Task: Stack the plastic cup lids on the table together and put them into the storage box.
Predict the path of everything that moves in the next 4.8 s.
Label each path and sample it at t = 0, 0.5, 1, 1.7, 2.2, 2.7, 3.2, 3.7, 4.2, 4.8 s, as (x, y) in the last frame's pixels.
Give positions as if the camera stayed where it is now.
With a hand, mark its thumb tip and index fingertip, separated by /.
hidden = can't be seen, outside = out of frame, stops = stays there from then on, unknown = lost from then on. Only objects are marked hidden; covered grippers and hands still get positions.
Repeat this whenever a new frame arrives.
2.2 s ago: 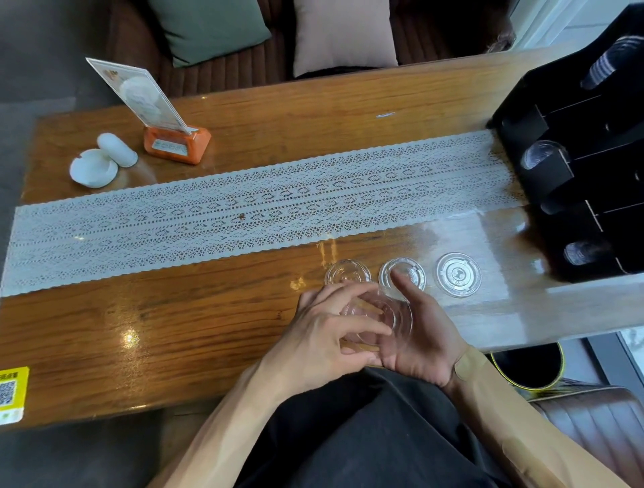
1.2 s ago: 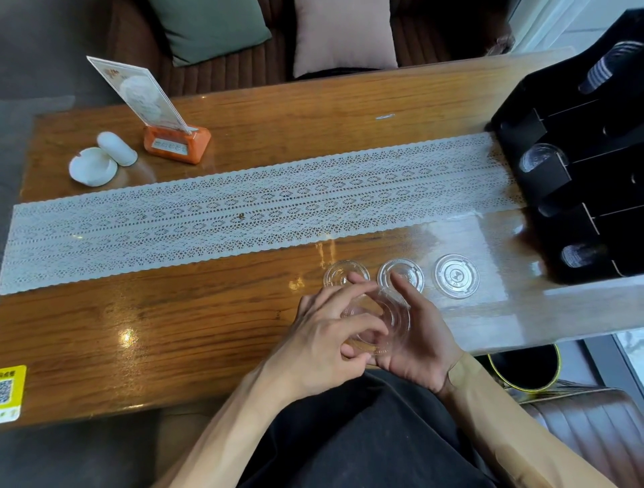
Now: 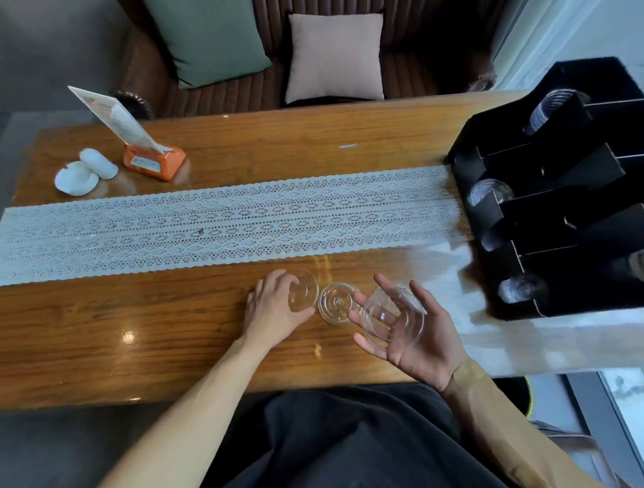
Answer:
stack of clear plastic lids: (393, 315) (411, 306) (423, 308) (429, 306) (431, 299) (428, 300) (437, 304) (443, 307) (439, 306) (436, 302)
clear plastic cup lid: (297, 291) (394, 311) (421, 311) hidden hidden hidden hidden hidden hidden hidden
clear plastic cup lid: (339, 303) (339, 303) (339, 303) (339, 303) (339, 303) (339, 303) (344, 301) (337, 304) (361, 282) (421, 306)
left hand: (314, 308)/(298, 282) (420, 334)/(396, 288) (458, 334)/(426, 293) (459, 343)/(434, 291) (465, 328)/(431, 284) (459, 329)/(428, 285) (372, 301)/(353, 278) (356, 323)/(350, 291) (388, 300)/(366, 259) (458, 326)/(426, 271)
right hand: (400, 281)/(369, 278) (414, 272)/(380, 270) (429, 269)/(391, 272) (432, 263)/(393, 269) (435, 260)/(399, 260) (430, 264)/(396, 266) (446, 268)/(413, 266) (454, 272)/(419, 270) (449, 268)/(414, 265) (441, 265)/(405, 262)

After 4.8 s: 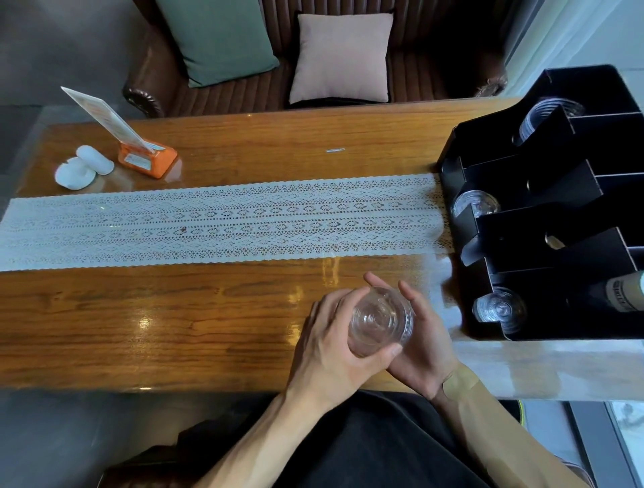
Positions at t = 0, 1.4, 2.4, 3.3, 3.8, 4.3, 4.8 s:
stack of clear plastic lids: (382, 319) (379, 323) (436, 351) (437, 346) (419, 334) (410, 335) (412, 338)
clear plastic cup lid: hidden hidden (367, 313) (353, 310) (405, 334) hidden hidden
left hand: (397, 347)/(373, 286) (404, 345)/(372, 293) (374, 343)/(367, 293) (368, 335)/(357, 305) (427, 365)/(407, 320) (428, 367)/(408, 319) (418, 375)/(415, 322)
right hand: (393, 281)/(361, 274) (392, 286)/(359, 284) (455, 317)/(422, 306) (459, 313)/(425, 299) (436, 303)/(404, 288) (424, 299)/(393, 290) (425, 296)/(387, 291)

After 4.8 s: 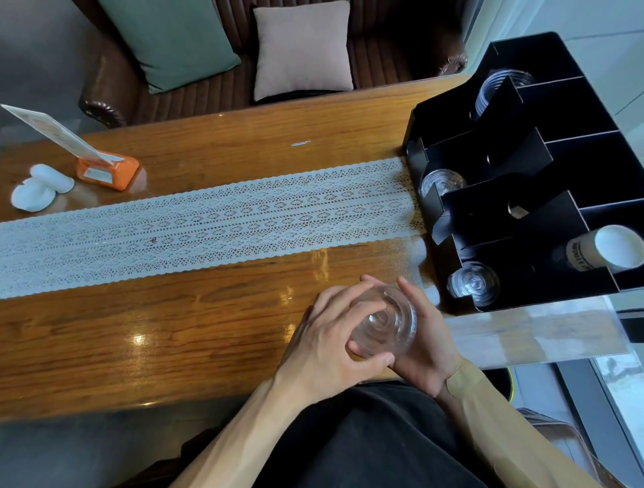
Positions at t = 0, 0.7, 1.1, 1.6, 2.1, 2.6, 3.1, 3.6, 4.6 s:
stack of clear plastic lids: (383, 321) (367, 345) (338, 376) (370, 378) (468, 330) (498, 266) (505, 275) (499, 278) (489, 284)
left hand: (390, 357)/(385, 305) (371, 388)/(366, 340) (328, 416)/(343, 369) (356, 415)/(375, 371) (464, 366)/(474, 314) (497, 305)/(493, 259) (473, 289)/(503, 268) (467, 289)/(505, 284) (472, 277)/(492, 275)
right hand: (392, 278)/(357, 278) (378, 297)/(339, 300) (357, 322)/(310, 331) (389, 324)/(344, 327) (497, 276)/(435, 293) (629, 247)/(635, 221) (599, 227)/(594, 191) stops

